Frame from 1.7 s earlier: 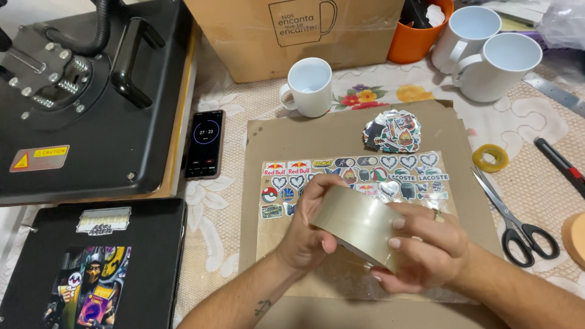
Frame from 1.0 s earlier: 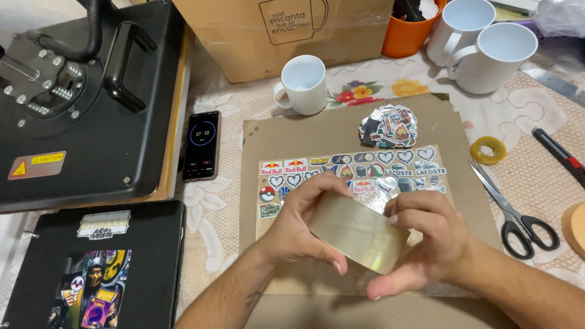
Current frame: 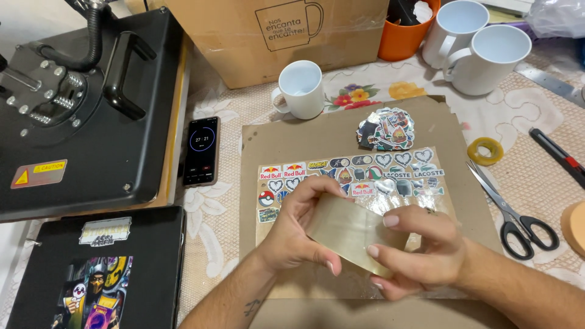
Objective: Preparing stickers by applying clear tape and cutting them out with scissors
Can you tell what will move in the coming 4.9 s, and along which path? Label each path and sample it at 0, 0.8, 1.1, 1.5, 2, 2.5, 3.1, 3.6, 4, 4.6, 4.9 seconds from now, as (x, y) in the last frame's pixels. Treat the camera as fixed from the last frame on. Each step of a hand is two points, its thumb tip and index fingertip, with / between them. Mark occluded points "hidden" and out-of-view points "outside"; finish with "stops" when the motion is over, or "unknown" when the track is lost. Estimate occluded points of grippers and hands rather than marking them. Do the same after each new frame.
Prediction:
wide roll of clear packing tape: (356, 235) (359, 186) (350, 200) (345, 201) (350, 206) (350, 205) (349, 204) (345, 206) (375, 179) (383, 187) (384, 183)
left hand: (332, 269)/(337, 195) (369, 242)/(360, 243) (330, 201)/(336, 162) (326, 200)/(346, 172) (336, 200)/(346, 176) (338, 201)/(345, 177) (336, 202)/(345, 176) (333, 190)/(330, 172) (318, 180)/(327, 171) (321, 190)/(330, 184) (324, 193)/(326, 188)
right hand: (378, 277)/(376, 249) (375, 209)/(396, 169) (351, 221)/(373, 200) (352, 220)/(367, 208) (355, 227)/(362, 221) (356, 230)/(362, 225) (355, 228)/(364, 226) (369, 253)/(361, 197) (351, 221)/(371, 201) (349, 216)/(363, 206) (351, 212)/(367, 204)

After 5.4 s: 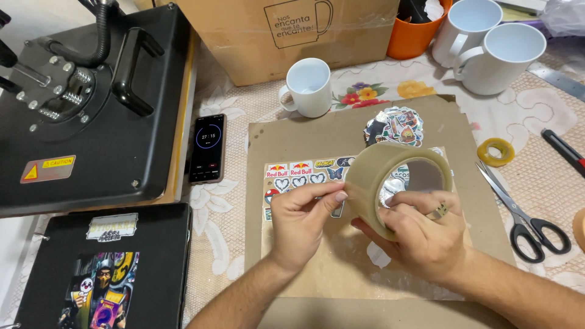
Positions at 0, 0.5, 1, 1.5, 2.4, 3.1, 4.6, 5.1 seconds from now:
wide roll of clear packing tape: (399, 188) (392, 190) (361, 190) (359, 196) (363, 198) (363, 198) (351, 209) (351, 204)
left hand: (343, 195)/(341, 184) (334, 195)/(339, 202) (374, 242)/(335, 158) (371, 244)/(340, 166) (375, 250)/(342, 169) (373, 248)/(343, 169) (363, 251)/(353, 176) (367, 247)/(345, 169)
right hand: (358, 217)/(388, 220) (354, 227)/(394, 224) (369, 242)/(401, 188) (383, 247)/(382, 227) (382, 246)/(376, 231) (381, 245)/(382, 233) (388, 233)/(392, 236) (398, 241)/(404, 230)

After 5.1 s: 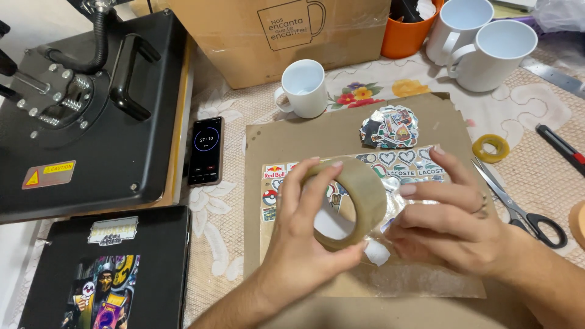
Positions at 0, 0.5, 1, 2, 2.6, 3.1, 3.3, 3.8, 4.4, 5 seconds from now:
wide roll of clear packing tape: (346, 203) (361, 198) (390, 189) (381, 189) (374, 193) (363, 211) (352, 245) (349, 238) (341, 258) (338, 240)
left hand: (362, 245)/(339, 168) (340, 248)/(332, 152) (324, 194)/(331, 180) (328, 200)/(325, 202) (322, 199)/(322, 200) (313, 206)/(320, 199) (331, 225)/(330, 223) (337, 234)/(325, 250) (333, 233)/(341, 224) (319, 230)/(323, 227)
right hand: (392, 238)/(397, 227) (361, 256)/(370, 221) (383, 240)/(372, 216) (368, 238)/(367, 215) (371, 241)/(380, 230) (352, 241)/(376, 240) (347, 271)/(359, 249) (354, 255)/(366, 218) (349, 245)/(353, 244) (349, 274)/(362, 237)

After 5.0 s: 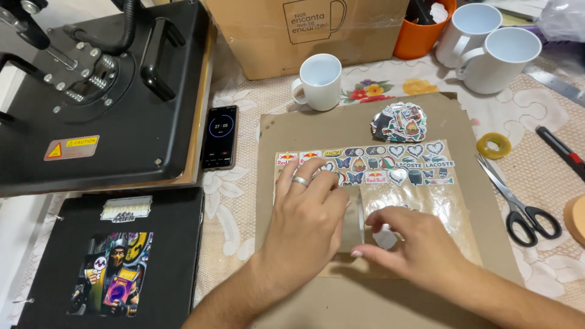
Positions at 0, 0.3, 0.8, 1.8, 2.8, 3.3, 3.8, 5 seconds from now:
wide roll of clear packing tape: (349, 219) (344, 218) (352, 210) (348, 218) (342, 213) (342, 211) (344, 204) (345, 205)
black-handled scissors: (516, 203) (516, 203) (516, 203) (518, 235) (426, 185) (429, 183) (422, 173) (412, 176)
left hand: (335, 206)/(338, 203) (336, 184)/(339, 185) (353, 208)/(348, 208) (368, 180)/(348, 183) (357, 168)/(342, 174) (357, 166)/(342, 172) (342, 179)/(372, 120) (343, 170)/(367, 123)
right hand: (356, 254)/(369, 221) (347, 248)/(363, 252) (346, 236)/(356, 237) (501, 276)/(502, 225) (433, 227)/(418, 188) (437, 221)/(423, 184) (432, 191)/(429, 164) (426, 218)/(416, 184)

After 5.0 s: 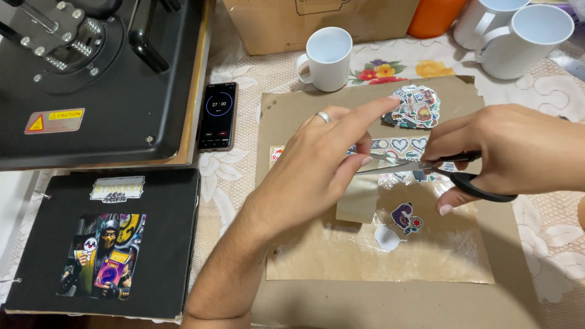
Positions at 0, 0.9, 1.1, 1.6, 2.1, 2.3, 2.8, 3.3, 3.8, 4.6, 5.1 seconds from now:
black-handled scissors: (431, 165) (433, 165) (430, 163) (447, 154) (436, 171) (425, 167) (423, 168) (425, 167) (429, 176) (511, 204) (511, 204)
large piece of clear tape: hidden hidden hidden hidden hidden hidden hidden (359, 22) (356, 52) (346, 43) (344, 41)
piece of clear tape: hidden hidden hidden hidden hidden hidden hidden (382, 37) (398, 91) (406, 94) (404, 89)
left hand: (359, 156)/(393, 103) (363, 148)/(393, 103) (368, 168)/(394, 78) (352, 161)/(394, 80) (362, 156)/(384, 73) (363, 157)/(384, 72) (363, 155)/(382, 71) (374, 170)/(365, 58) (347, 166)/(391, 98) (349, 166)/(399, 99) (349, 163)/(396, 95)
right hand: (441, 211)/(431, 175) (438, 201)/(438, 172) (438, 193)/(436, 165) (458, 159)/(456, 148) (436, 214)/(438, 178) (428, 212)/(434, 179) (430, 212)/(440, 181) (429, 195)/(442, 178) (427, 183)/(444, 180) (457, 207)/(464, 187) (380, 171)/(398, 154)

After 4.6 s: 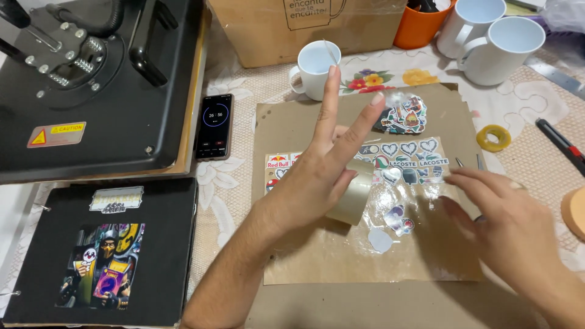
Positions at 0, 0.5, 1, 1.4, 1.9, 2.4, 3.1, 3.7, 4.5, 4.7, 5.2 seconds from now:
wide roll of clear packing tape: (351, 193) (353, 194) (351, 190) (350, 190) (352, 190) (349, 191) (422, 67) stops
large piece of clear tape: (331, 55) (329, 53) (330, 52) (328, 52) (328, 53) (223, 40) (230, 33) (71, 38) outside outside outside
piece of clear tape: (388, 100) (386, 95) (384, 94) (384, 95) (387, 97) (361, 77) (300, 32) (160, 10) (169, 69) (164, 68) (187, 73)
thin strip of clear tape: hidden hidden hidden hidden hidden hidden (353, 100) (347, 101) (323, 74) stops
left hand: (340, 168)/(380, 104) (340, 166)/(378, 101) (343, 168)/(376, 99) (343, 169)/(376, 99) (339, 167)/(380, 101) (358, 162)/(279, 60) (274, 175)/(226, 46) (229, 167)/(79, 75) (165, 197)/outside (156, 196)/outside (172, 200)/outside
right hand: (444, 206)/(450, 186) (370, 173)/(386, 156) (372, 169)/(377, 165) (372, 170)/(374, 170) (350, 205)/(347, 197) (362, 228)/(363, 223) (395, 81)/(369, 74) (347, 110)/(353, 115) (322, 68)/(329, 85) (320, 69)/(327, 86) (316, 67)/(322, 92)

